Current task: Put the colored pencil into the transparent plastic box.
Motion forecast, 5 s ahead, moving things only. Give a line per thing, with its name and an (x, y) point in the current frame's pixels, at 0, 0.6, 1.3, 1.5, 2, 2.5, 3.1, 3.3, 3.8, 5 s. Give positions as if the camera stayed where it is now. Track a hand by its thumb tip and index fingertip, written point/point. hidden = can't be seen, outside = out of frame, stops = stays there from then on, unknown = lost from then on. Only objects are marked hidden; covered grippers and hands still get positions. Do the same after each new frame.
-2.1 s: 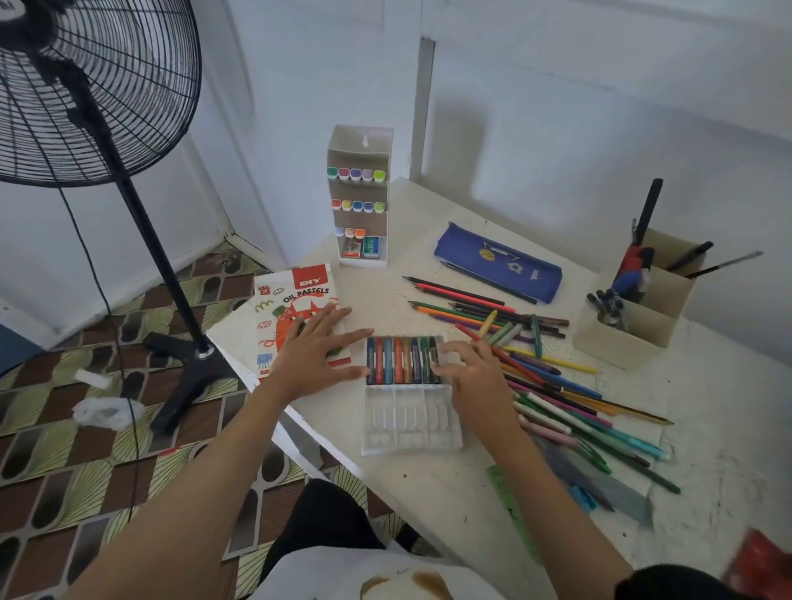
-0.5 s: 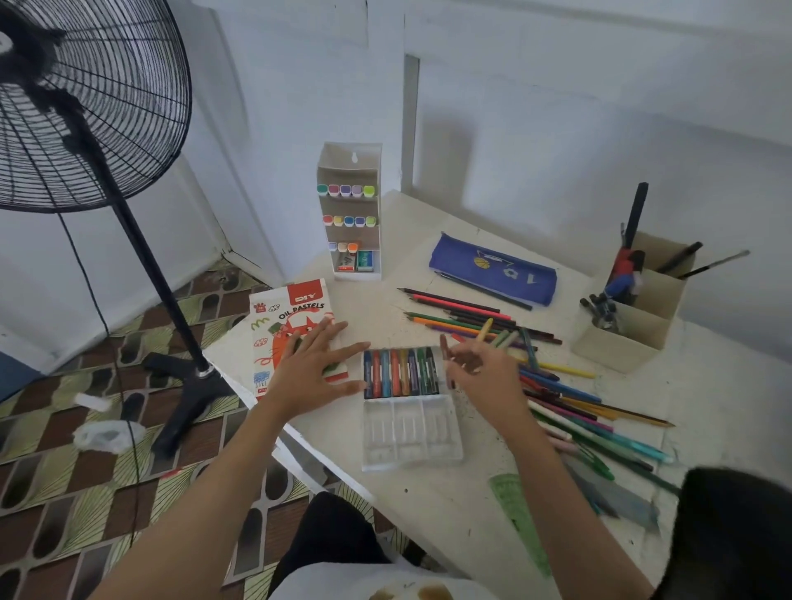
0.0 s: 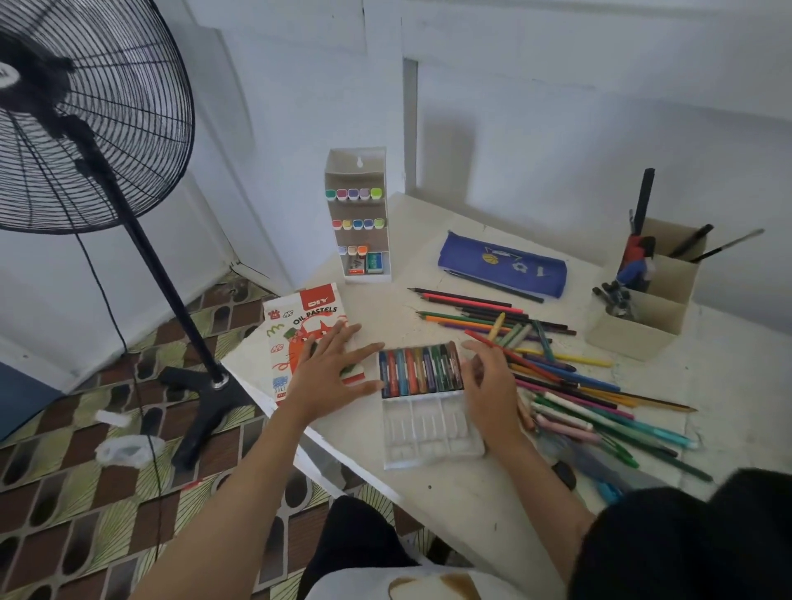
dark teal oil pastel: (543, 340) (543, 340) (543, 340) (543, 340) (543, 340) (543, 337) (543, 332) (532, 335) (476, 391) (465, 419)
right hand: (468, 359)/(463, 346) (459, 363)/(451, 347) (455, 347)/(459, 347) (455, 348)/(458, 349) (436, 366)/(453, 348) (543, 327)/(537, 322) (551, 339)/(554, 324) (546, 340)/(547, 327) (477, 383)/(476, 364) (464, 438)/(456, 389)

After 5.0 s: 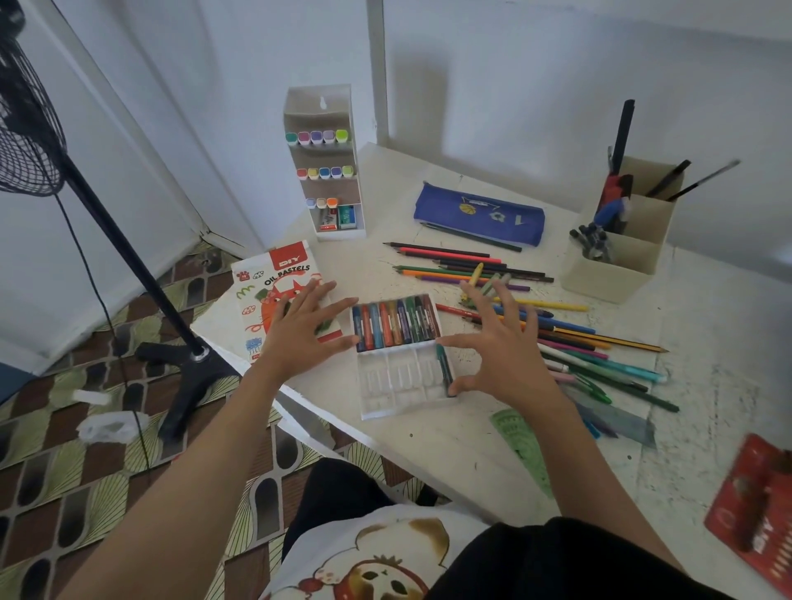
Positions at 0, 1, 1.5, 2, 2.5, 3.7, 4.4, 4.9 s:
yellow oil pastel: (474, 278) (474, 278) (471, 280) (443, 355) (436, 371) stops
right hand: (443, 387)/(435, 340) (470, 300)/(488, 259) (460, 299)/(481, 265) (438, 378)/(445, 324) (433, 393)/(430, 333) (428, 368)/(426, 340) (479, 303)/(478, 276) (482, 303)/(474, 290)

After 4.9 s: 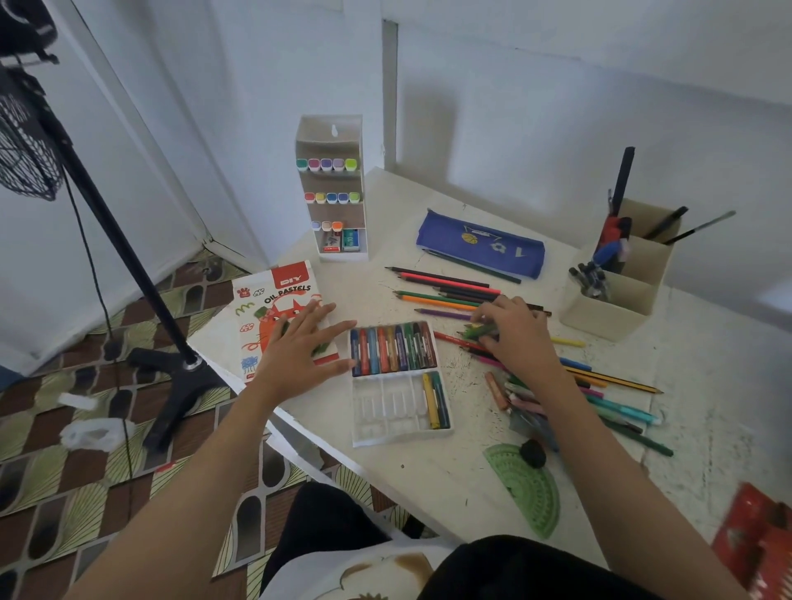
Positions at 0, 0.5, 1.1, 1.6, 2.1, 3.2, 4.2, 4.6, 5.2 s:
green oil pastel: (479, 330) (476, 326) (425, 394) (420, 399) stops
gray oil pastel: (497, 329) (497, 329) (497, 329) (497, 329) (497, 329) (497, 332) (404, 394) (393, 404) (402, 403)
right hand: (480, 334)/(473, 320) (476, 337)/(475, 318) (416, 391)/(409, 367) (411, 423)/(411, 364) (412, 419)/(415, 369) (515, 327)/(498, 314) (406, 387)/(412, 369) (414, 392)/(412, 377) (414, 397)/(405, 382)

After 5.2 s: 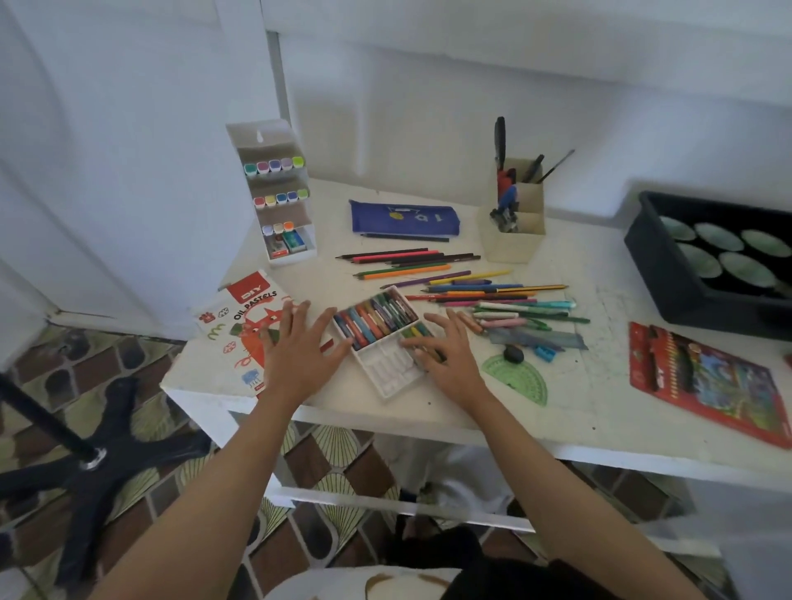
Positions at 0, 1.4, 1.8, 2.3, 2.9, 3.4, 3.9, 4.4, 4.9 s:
peach oil pastel: (470, 323) hidden (442, 335) (411, 358) stops
right hand: (415, 348)/(403, 340) (458, 305)/(455, 290) (449, 334)/(448, 316) (410, 351)/(403, 342) (422, 346)/(412, 329) (519, 341)/(542, 353) (508, 333)/(513, 336) (403, 332)/(400, 330) (389, 328)/(390, 327)

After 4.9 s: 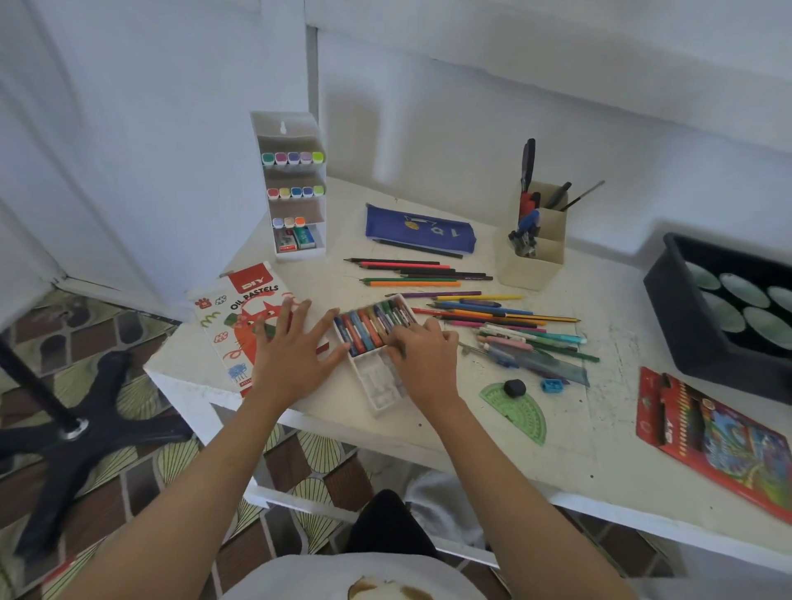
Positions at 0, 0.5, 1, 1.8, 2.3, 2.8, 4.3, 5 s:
pink oil pastel: (507, 343) (507, 343) (507, 343) (507, 343) (505, 342) (497, 333) (389, 376) (389, 376)
left hand: (346, 342)/(331, 303) (344, 343)/(331, 303) (346, 343)/(331, 305) (348, 342)/(332, 307) (348, 342)/(331, 307) (348, 341)/(331, 307) (350, 336)/(343, 318) (356, 339)/(346, 326)
right hand: (389, 340)/(390, 338) (389, 336)/(389, 335) (395, 355)/(397, 357) (532, 338)/(523, 337) (513, 338)/(511, 334) (491, 331)/(491, 339) (393, 371)/(386, 361) (510, 331)/(507, 324)

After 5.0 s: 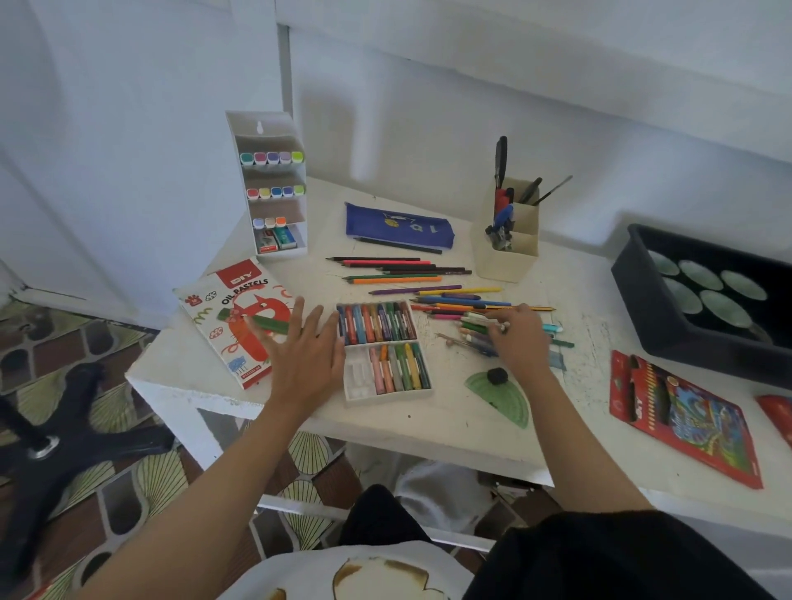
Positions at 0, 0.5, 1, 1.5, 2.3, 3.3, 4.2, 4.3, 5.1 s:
white oil pastel: (483, 320) (472, 322) (464, 319) (373, 369) (368, 371) (368, 367) (368, 367) (368, 367) hidden
purple oil pastel: hidden hidden hidden hidden hidden hidden (389, 363) (377, 368) (359, 373)
right hand: (490, 322)/(487, 315) (487, 320)/(484, 319) (476, 317)/(473, 314) (372, 358)/(379, 359) (379, 356)/(375, 343) (441, 289)/(498, 295) (377, 389)/(390, 334) (366, 395)/(378, 337) (354, 382)/(354, 341)

